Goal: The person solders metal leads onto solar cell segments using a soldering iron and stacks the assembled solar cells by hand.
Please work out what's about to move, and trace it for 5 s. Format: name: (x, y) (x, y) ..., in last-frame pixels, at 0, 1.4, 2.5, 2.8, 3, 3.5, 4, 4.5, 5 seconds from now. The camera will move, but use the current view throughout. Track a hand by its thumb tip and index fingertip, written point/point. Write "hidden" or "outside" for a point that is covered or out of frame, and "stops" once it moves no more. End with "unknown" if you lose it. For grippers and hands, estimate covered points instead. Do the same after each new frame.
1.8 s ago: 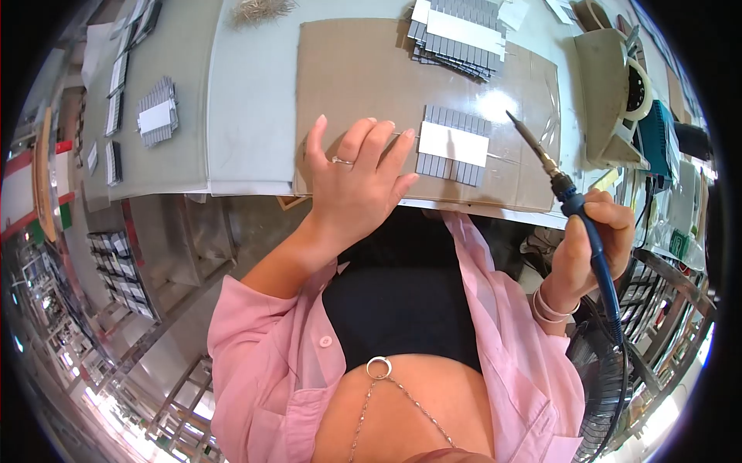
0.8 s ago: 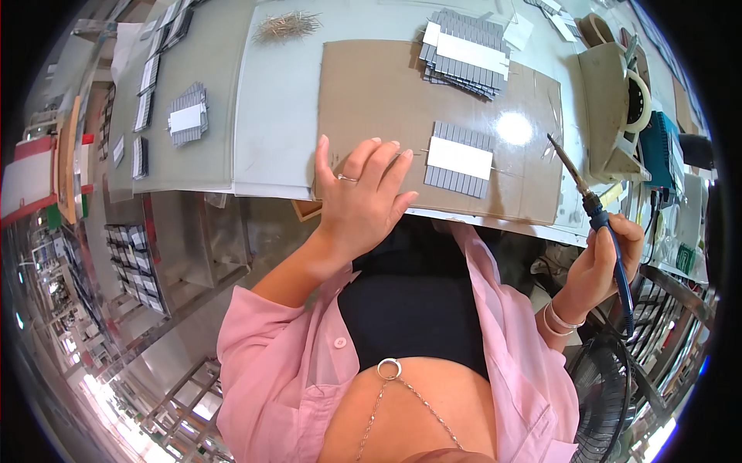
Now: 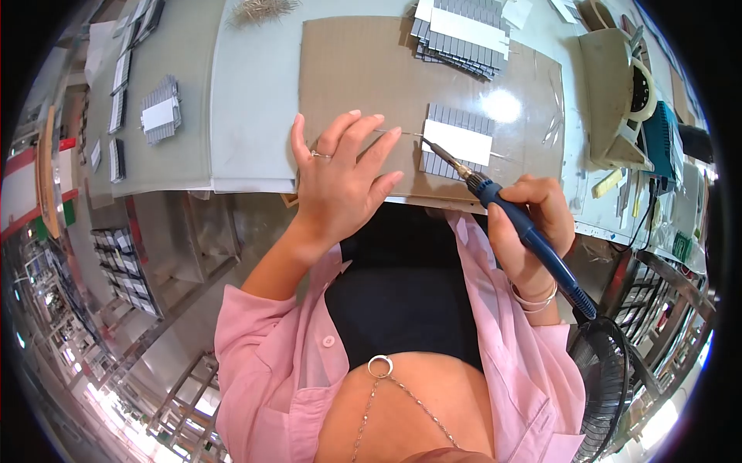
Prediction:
blue soldering iron: (496, 198) (494, 189) (482, 191) (474, 189) (473, 187) (516, 199) (589, 215) (588, 209) (592, 194)
left hand: (393, 174)/(393, 137) (393, 173)/(395, 139) (389, 167)/(394, 131) (340, 149)/(323, 125) (341, 152)/(325, 130) (330, 145)/(316, 124) (395, 167)/(402, 140) (411, 178)/(421, 139) (404, 185)/(392, 144)
right hand: (491, 208)/(508, 197) (490, 201)/(508, 189) (477, 209)/(490, 194) (480, 212)/(492, 199) (480, 207)/(495, 199) (517, 210)/(535, 201) (592, 221)/(602, 218) (590, 219)/(598, 217) (605, 206)/(607, 207)

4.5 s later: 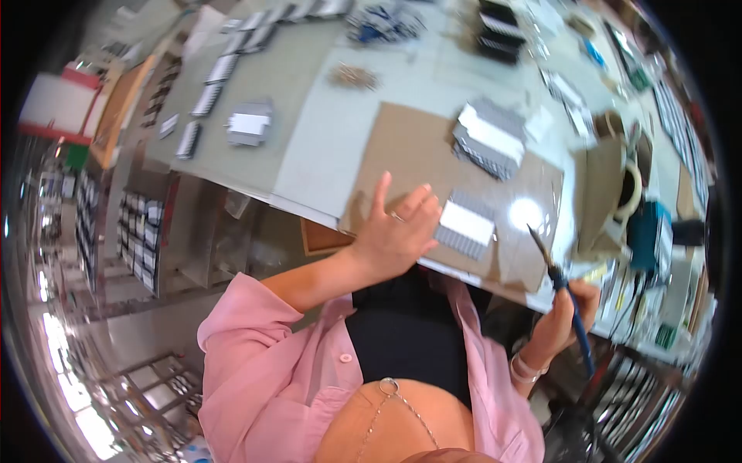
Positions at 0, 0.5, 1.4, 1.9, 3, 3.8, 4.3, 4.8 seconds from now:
blue soldering iron: (561, 285) (565, 271) (565, 266) (566, 268) (561, 281) (579, 295) (601, 282) (570, 243)
gray solar cell with white strip: (466, 225) (466, 225) (466, 225) (466, 225) (466, 225) (386, 180) (383, 170) (380, 159)
left hand: (426, 243)/(440, 214) (420, 247)/(419, 212) (421, 238)/(421, 211) (419, 236)/(419, 217) (422, 259)/(429, 244) (396, 237)/(393, 195) (476, 160)/(511, 122) (473, 163)/(518, 127)
right hand: (562, 293)/(569, 291) (576, 281)/(577, 282) (568, 274)/(569, 270) (573, 272)/(571, 267) (564, 286)/(568, 279) (585, 303)/(585, 293) (600, 293)/(606, 277) (549, 253)/(555, 235)

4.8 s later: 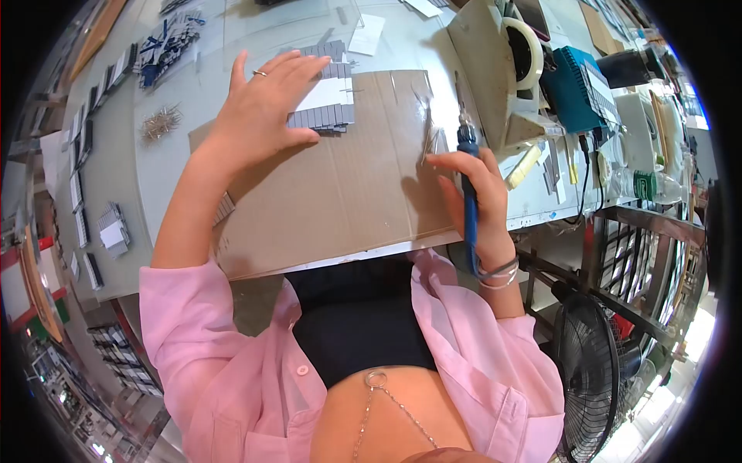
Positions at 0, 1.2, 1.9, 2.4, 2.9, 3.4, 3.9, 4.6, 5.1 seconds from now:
blue soldering iron: (468, 156) (438, 205) (480, 214) (425, 206) (421, 207) (450, 226) (446, 253) (456, 238) (497, 232)
gray solar cell with white strip: (223, 207) (223, 207) (223, 207) (223, 207) (223, 207) (223, 207) (223, 207) (223, 207) (194, 209)
gray solar cell with white strip: (321, 98) (332, 207) (340, 205) (339, 206) (339, 205) (341, 204) (340, 204) (340, 205) (341, 211)
left hand: (303, 133)/(327, 61) (349, 256)/(345, 199) (367, 257)/(363, 215) (372, 251)/(370, 207) (373, 245)/(370, 205) (383, 243)/(374, 207) (380, 243)/(372, 208) (373, 255)/(364, 226) (227, 240)/(206, 219)
right hand: (448, 179)/(442, 159) (424, 219)/(415, 203) (460, 240)/(459, 218) (404, 227)/(401, 213) (400, 222)/(399, 212) (432, 261)/(448, 209) (444, 269)/(454, 252) (463, 240)/(473, 235) (506, 233)/(509, 231)

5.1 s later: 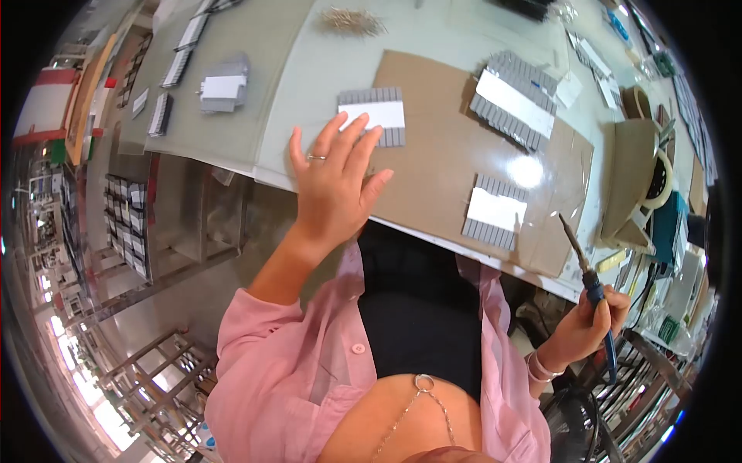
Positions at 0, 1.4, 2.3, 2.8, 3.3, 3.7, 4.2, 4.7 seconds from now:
blue soldering iron: (596, 296) (591, 288) (572, 281) (531, 278) (517, 270) (514, 266) (504, 270) (563, 293)
small bunch of metal leads: hidden (447, 114) (444, 149) stops
left hand: (384, 168)/(375, 135) (425, 105)/(429, 104) (438, 233)/(454, 192) (439, 236)/(449, 199) (441, 237)/(452, 200) unknown
right hand: (603, 301)/(602, 301) (600, 295)/(604, 290) (580, 291)/(585, 281) (530, 287)/(545, 283) (514, 279)/(529, 274) (512, 274)/(526, 269) (500, 286)/(516, 279) (568, 300)/(578, 297)

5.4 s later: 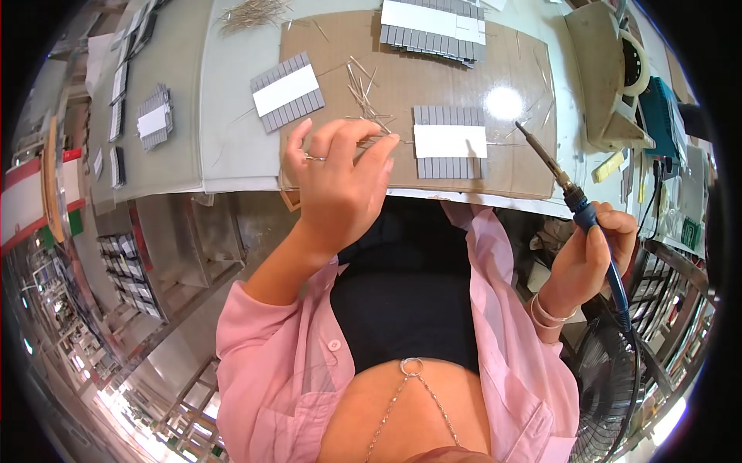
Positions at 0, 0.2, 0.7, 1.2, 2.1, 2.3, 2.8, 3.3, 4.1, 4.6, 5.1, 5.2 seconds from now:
blue soldering iron: (586, 218) (572, 218) (497, 209) (487, 203) (470, 203) (464, 207) (473, 201) (487, 201) (475, 199) (483, 202) stops
thin metal lead: (400, 141) (403, 142) (402, 142) (403, 141) (398, 142) (385, 142) (393, 142) (400, 142) (396, 142) (399, 143) (385, 141) (385, 141)
left hand: (380, 163)/(391, 141) (386, 168)/(396, 140) (389, 177)/(398, 143) (393, 177)/(396, 143) (394, 178)/(392, 139) (359, 136)/(352, 99) (390, 178)/(393, 146) (391, 177)/(392, 145) (391, 180)/(385, 145) (392, 181)/(390, 145) (389, 179)/(387, 149) (377, 181)/(376, 154)
right hand: (596, 225)/(603, 217) (580, 228)/(588, 220) (496, 225)/(514, 210) (486, 220)/(501, 205) (471, 227)/(485, 209) (462, 233)/(476, 213) (473, 215)/(492, 205) (490, 211)/(510, 201) (474, 212)/(491, 202) (484, 216)/(501, 203) (482, 207)/(497, 196) (488, 206)/(503, 194)

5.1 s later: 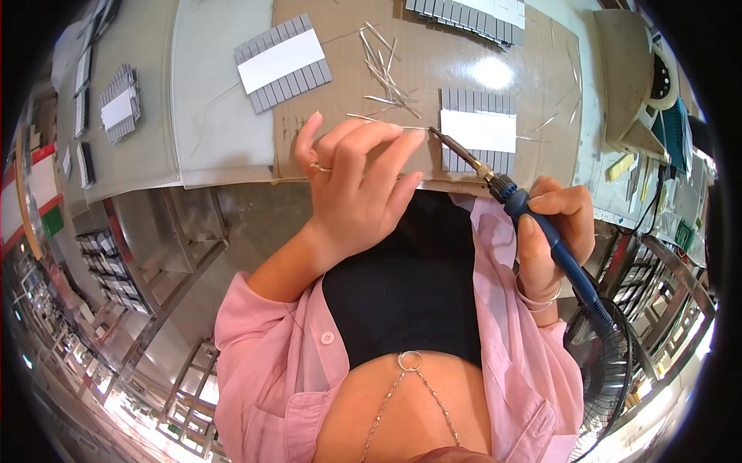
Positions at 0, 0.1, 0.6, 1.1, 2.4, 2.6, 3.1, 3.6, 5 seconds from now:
blue soldering iron: (519, 206) (521, 205) (578, 204) (627, 222) (630, 195) (630, 196) (629, 207) (630, 223) (628, 197)
gray solar cell with white strip: (478, 131) (478, 131) (478, 131) (477, 154) hidden hidden hidden hidden hidden
left hand: (408, 170)/(413, 138) (398, 174)/(402, 145) (378, 168)/(381, 142) (461, 195)/(474, 171) outside outside outside (481, 1)/outside outside
right hand: (522, 218)/(537, 206) (527, 217)/(540, 203) (596, 221)/(597, 202) (636, 236)/(635, 226) (641, 204)/(637, 196) (642, 209)/(637, 200) (643, 218)/(636, 208) (643, 236)/(636, 225) (641, 208)/(636, 199)

